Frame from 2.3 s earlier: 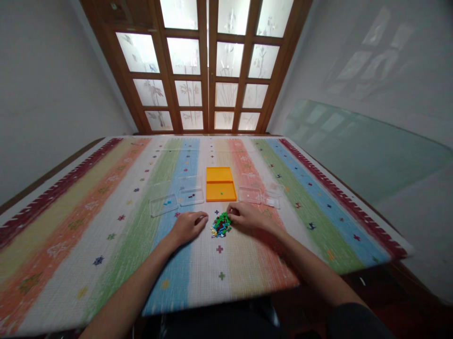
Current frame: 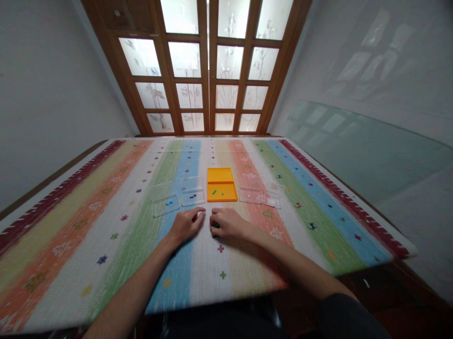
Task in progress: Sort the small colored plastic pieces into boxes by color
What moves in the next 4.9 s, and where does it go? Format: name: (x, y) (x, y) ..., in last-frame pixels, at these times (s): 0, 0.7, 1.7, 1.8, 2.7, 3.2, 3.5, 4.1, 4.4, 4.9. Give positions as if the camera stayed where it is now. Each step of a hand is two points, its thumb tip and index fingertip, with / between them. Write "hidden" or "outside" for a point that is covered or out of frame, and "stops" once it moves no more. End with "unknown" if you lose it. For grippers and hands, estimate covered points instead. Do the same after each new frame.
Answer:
small pink plastic piece: hidden hidden (232, 197) (241, 191) (253, 192) hidden hidden hidden hidden hidden
right hand: (212, 228)/(213, 228) (214, 230)/(212, 229) (232, 200)/(232, 202) (243, 193)/(243, 195) (253, 194)/(255, 195) (239, 217)/(235, 217) (222, 237)/(218, 237) (217, 231)/(217, 231) (216, 227)/(218, 228) (222, 216)/(220, 218)

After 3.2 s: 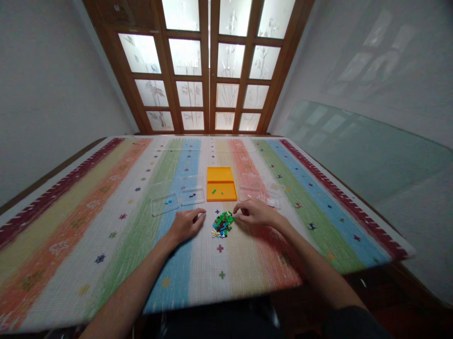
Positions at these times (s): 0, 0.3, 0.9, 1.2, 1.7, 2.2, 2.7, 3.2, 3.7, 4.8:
small pale yellow plastic piece: hidden hidden hidden hidden (220, 213) (271, 195) (270, 197) (270, 198) hidden (269, 199)
left hand: (204, 216)/(206, 215) (204, 216)/(206, 215) (204, 216)/(207, 215) (204, 216)/(206, 216) (204, 216)/(206, 214) (204, 216)/(206, 216) (203, 216)/(206, 215) (203, 216)/(205, 216) (206, 220)/(208, 221) (191, 202)/(192, 204)
right hand: (239, 217)/(234, 216) (222, 237)/(217, 236) (216, 231)/(216, 230) (216, 227)/(217, 228) (222, 216)/(220, 217) (273, 195)/(270, 197) (274, 199)/(269, 197) (274, 199)/(269, 197) (256, 204)/(252, 205) (240, 216)/(236, 217)

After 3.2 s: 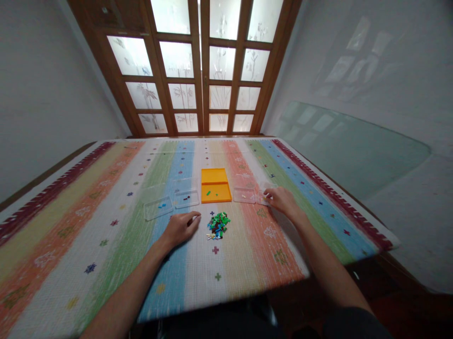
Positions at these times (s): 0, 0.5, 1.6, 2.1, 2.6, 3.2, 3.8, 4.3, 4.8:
small light blue plastic piece: hidden hidden (186, 200) (157, 197) (165, 202) stops
left hand: (198, 218)/(200, 218) (201, 223)/(203, 223) (185, 205)/(186, 207) (156, 196)/(155, 195) (203, 223)/(207, 220) (208, 225)/(211, 225) (210, 222)/(213, 224) (210, 223)/(213, 225) (208, 222)/(206, 223)
right hand: (268, 198)/(263, 197) (250, 204)/(246, 205) (235, 216)/(231, 218) stops

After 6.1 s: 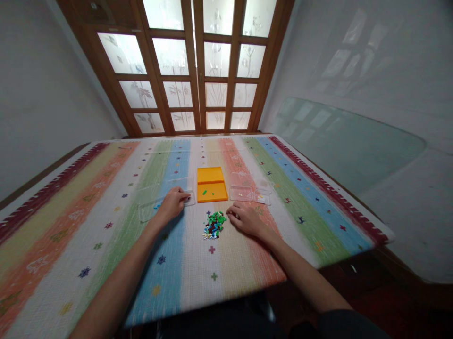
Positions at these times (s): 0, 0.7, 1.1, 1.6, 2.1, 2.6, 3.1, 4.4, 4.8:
small green plastic piece: hidden hidden (222, 217) (223, 217) (218, 195) (214, 190) stops
small pink plastic piece: hidden hidden hidden hidden hidden hidden hidden (226, 202) (243, 191)
left hand: (185, 198)/(191, 198) (196, 212)/(194, 221) (198, 218)/(196, 228) (199, 218)/(198, 227) (200, 218)/(197, 228) (200, 218)/(198, 228) (198, 217)/(199, 223) (197, 217)/(200, 219) (198, 218)/(200, 219)
right hand: (230, 215)/(227, 217) (227, 222)/(223, 222) (226, 221)/(223, 222) (225, 220)/(224, 221) (223, 197)/(218, 196) (217, 189)/(216, 193) (211, 229)/(209, 229) (229, 203)/(226, 205) (245, 194)/(245, 192)

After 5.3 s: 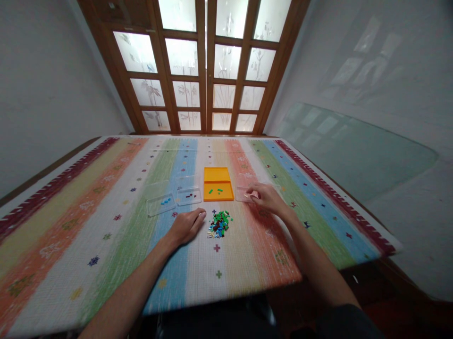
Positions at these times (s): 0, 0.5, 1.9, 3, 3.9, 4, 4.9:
small light blue plastic piece: hidden hidden hidden hidden (210, 225) (210, 225) (171, 194)
left hand: (204, 216)/(206, 217) (205, 216)/(206, 217) (205, 216)/(207, 216) (205, 217)/(206, 217) (205, 229)/(209, 230) (207, 228)/(209, 231) (169, 196)/(171, 199)
right hand: (252, 197)/(247, 196) (226, 228)/(219, 229) (212, 236)/(213, 235) (273, 197)/(269, 198) (237, 213)/(233, 216) stops

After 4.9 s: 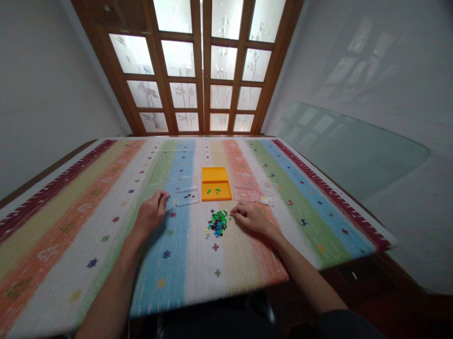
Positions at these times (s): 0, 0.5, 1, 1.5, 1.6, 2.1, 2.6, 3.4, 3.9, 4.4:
small light blue plastic piece: (169, 195) (158, 202) (162, 203) stops
small dark brown plastic piece: hidden hidden hidden (210, 222) (210, 222) (196, 200) (186, 196) (189, 198) stops
left hand: (167, 196)/(169, 200) (157, 201)/(157, 206) (199, 216)/(203, 214) (209, 223)/(212, 226) (208, 222)/(211, 226) (194, 203)/(195, 203) (184, 198)/(185, 192) (207, 220)/(209, 223) (203, 216)/(205, 218) (201, 217)/(204, 218)
right hand: (235, 214)/(230, 216) (236, 214)/(230, 217) (236, 215)/(230, 218) (236, 216)/(230, 218) (236, 216)/(230, 218) (235, 217)/(229, 219) (236, 218)/(230, 219) (229, 222)/(222, 221) (225, 220)/(218, 218) (223, 216)/(219, 218)

